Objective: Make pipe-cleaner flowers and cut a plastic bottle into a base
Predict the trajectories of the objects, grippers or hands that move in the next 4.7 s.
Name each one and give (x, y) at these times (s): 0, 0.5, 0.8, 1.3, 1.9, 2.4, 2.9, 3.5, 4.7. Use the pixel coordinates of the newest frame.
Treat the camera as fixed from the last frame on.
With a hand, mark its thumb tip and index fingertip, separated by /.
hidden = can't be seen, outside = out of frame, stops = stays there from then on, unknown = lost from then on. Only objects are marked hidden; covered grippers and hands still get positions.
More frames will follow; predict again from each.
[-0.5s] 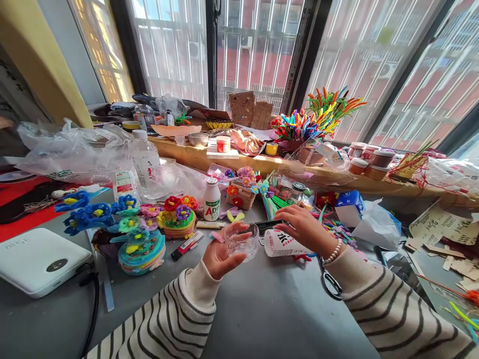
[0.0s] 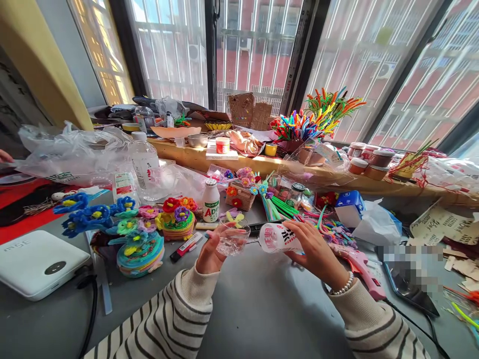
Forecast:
clear plastic bottle base: (231, 240) (234, 245) (235, 241) (236, 216) (286, 226) (295, 224) (291, 227) (299, 233) (260, 258)
plastic bottle body with red and white label: (280, 237) (296, 240) (305, 241) (293, 245) (299, 245) (301, 240) (300, 245) (307, 242) (349, 229)
left hand: (219, 235)/(233, 225) (218, 247)/(238, 225) (220, 244)/(236, 222) (236, 232)/(237, 202) (283, 247)/(299, 201) (299, 247)/(315, 206) (305, 252)/(311, 211) (309, 255)/(311, 211) (270, 272)/(263, 247)
right hand: (289, 249)/(284, 226) (298, 250)/(309, 230) (297, 252)/(314, 230) (287, 254)/(303, 233) (279, 254)/(301, 232) (281, 252)/(300, 231) (281, 253)/(297, 233) (282, 253)/(297, 235) (339, 240)/(354, 229)

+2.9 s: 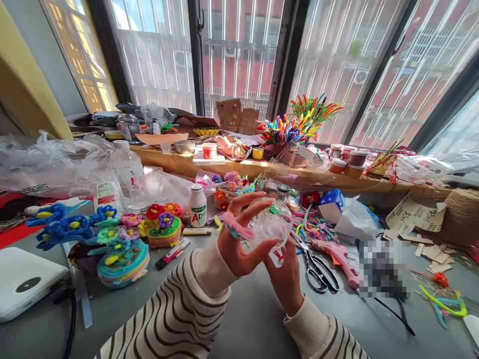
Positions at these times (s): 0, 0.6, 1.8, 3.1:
clear plastic bottle base: (266, 226) (274, 231) (246, 260) (252, 262)
plastic bottle body with red and white label: (275, 242) (282, 240) (318, 224) (256, 219)
left hand: (278, 248)/(280, 210) (282, 250)/(282, 210) (255, 272)/(249, 248) (258, 234)/(253, 218)
right hand: (264, 252)/(279, 232) (265, 253)/(278, 234) (316, 236)/(330, 225) (301, 241)/(295, 229)

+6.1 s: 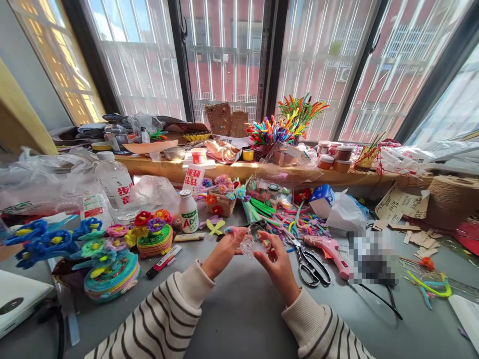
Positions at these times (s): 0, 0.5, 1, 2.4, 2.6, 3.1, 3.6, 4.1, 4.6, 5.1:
clear plastic bottle base: (249, 243) (210, 217) (211, 217) (214, 218) (217, 219) (214, 221) (214, 221) (214, 221) (215, 228) (217, 234)
black utility knife: (257, 227) (257, 227) (238, 233) (285, 226) (287, 216) (295, 208) stops
small silver scissors: (236, 244) (236, 244) (236, 244) (236, 244) (236, 244) (236, 244) (232, 248) (234, 255) (239, 261) (248, 261)
left hand: (243, 229)/(251, 233) (198, 214)/(217, 215) (197, 214)/(217, 214) (200, 213)/(222, 214) (204, 214)/(226, 216) (200, 214)/(224, 216) (200, 215)/(223, 217) (201, 214)/(225, 217) (202, 217)/(221, 224) (207, 223)/(225, 228)
right hand: (255, 252)/(259, 234) (251, 235)/(249, 221) (246, 235)/(245, 228) (283, 226)/(283, 219) (287, 209)/(284, 211) (252, 241)/(248, 238) (241, 250)/(240, 244) (240, 256)/(243, 250) (249, 268)/(250, 263) (257, 270)/(255, 271)

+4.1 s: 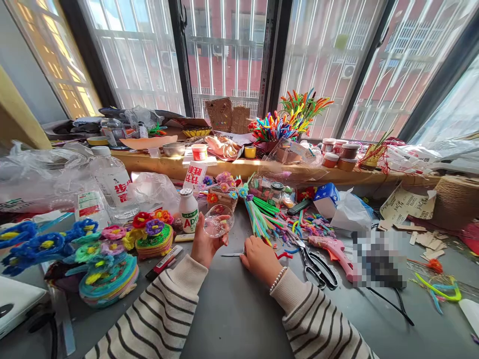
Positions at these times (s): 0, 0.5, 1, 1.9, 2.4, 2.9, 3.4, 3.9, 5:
clear plastic bottle base: (217, 221) (219, 228) (221, 235) (215, 223) (231, 243) stops
small silver scissors: (237, 255) (243, 263) (252, 262) (247, 263) stops
bunch of pink and yellow pipe-cleaner flowers: (225, 181) (225, 181) (225, 181) (225, 181) (225, 181) (225, 181) (226, 179) (226, 161) (228, 196)
left hand: (204, 214)/(229, 217) (205, 216)/(224, 224) (210, 223)/(229, 229) (227, 224)/(215, 211) (237, 249)/(228, 236) (229, 222)/(228, 219) (220, 186)/(224, 190) (213, 177)/(211, 178) (215, 215)/(216, 217)
right hand: (243, 256)/(247, 250) (253, 269)/(254, 264) (261, 271)/(259, 272) (260, 258)/(257, 255) (257, 232)/(253, 230) (262, 249)/(256, 247) stops

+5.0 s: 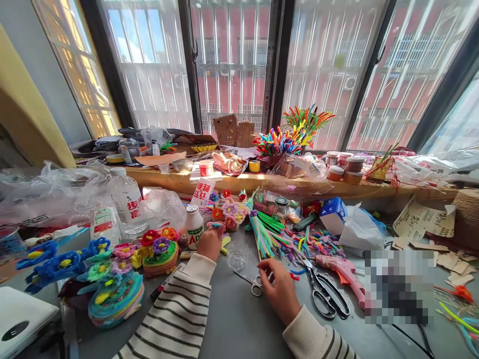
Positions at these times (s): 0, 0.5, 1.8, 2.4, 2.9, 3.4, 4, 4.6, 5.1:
bunch of pink and yellow pipe-cleaner flowers: (233, 211) (212, 217) (210, 219) (204, 220) (202, 220) (202, 220) (202, 222) (188, 220) (188, 220)
teal pipe-cleaner flower: hidden hidden (244, 208) (265, 213) (260, 210) (264, 210) (268, 211) (273, 213) hidden
left hand: (220, 231)/(221, 233) (219, 229)/(224, 228) (216, 230)/(223, 232) (214, 227)/(223, 232) (215, 227)/(221, 233) (214, 227)/(221, 234) (214, 227)/(222, 233) (208, 226)/(212, 226) (206, 225)/(216, 232)
right hand: (263, 271)/(258, 270) (268, 246)/(262, 239) (263, 206)/(261, 198) (285, 199)/(286, 189) (278, 204)/(279, 195) (279, 202)/(289, 192) (292, 194)/(296, 188) (290, 198)/(287, 181) unknown

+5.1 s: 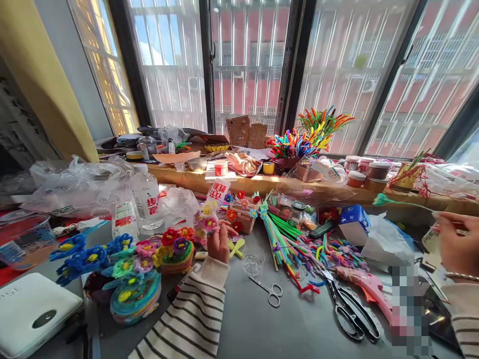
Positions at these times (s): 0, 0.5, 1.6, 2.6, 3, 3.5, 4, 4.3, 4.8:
bunch of pink and yellow pipe-cleaner flowers: (207, 219) (210, 216) (210, 214) (211, 211) (211, 213) (211, 213) (215, 213) (215, 210) (215, 208)
left hand: (224, 225)/(233, 234) (225, 225)/(231, 229) (224, 224)/(229, 224) (224, 223)/(229, 224) (224, 223)/(229, 225) (223, 223)/(228, 225) (227, 224)/(232, 228) (224, 225)/(229, 229) (241, 225)/(229, 232)

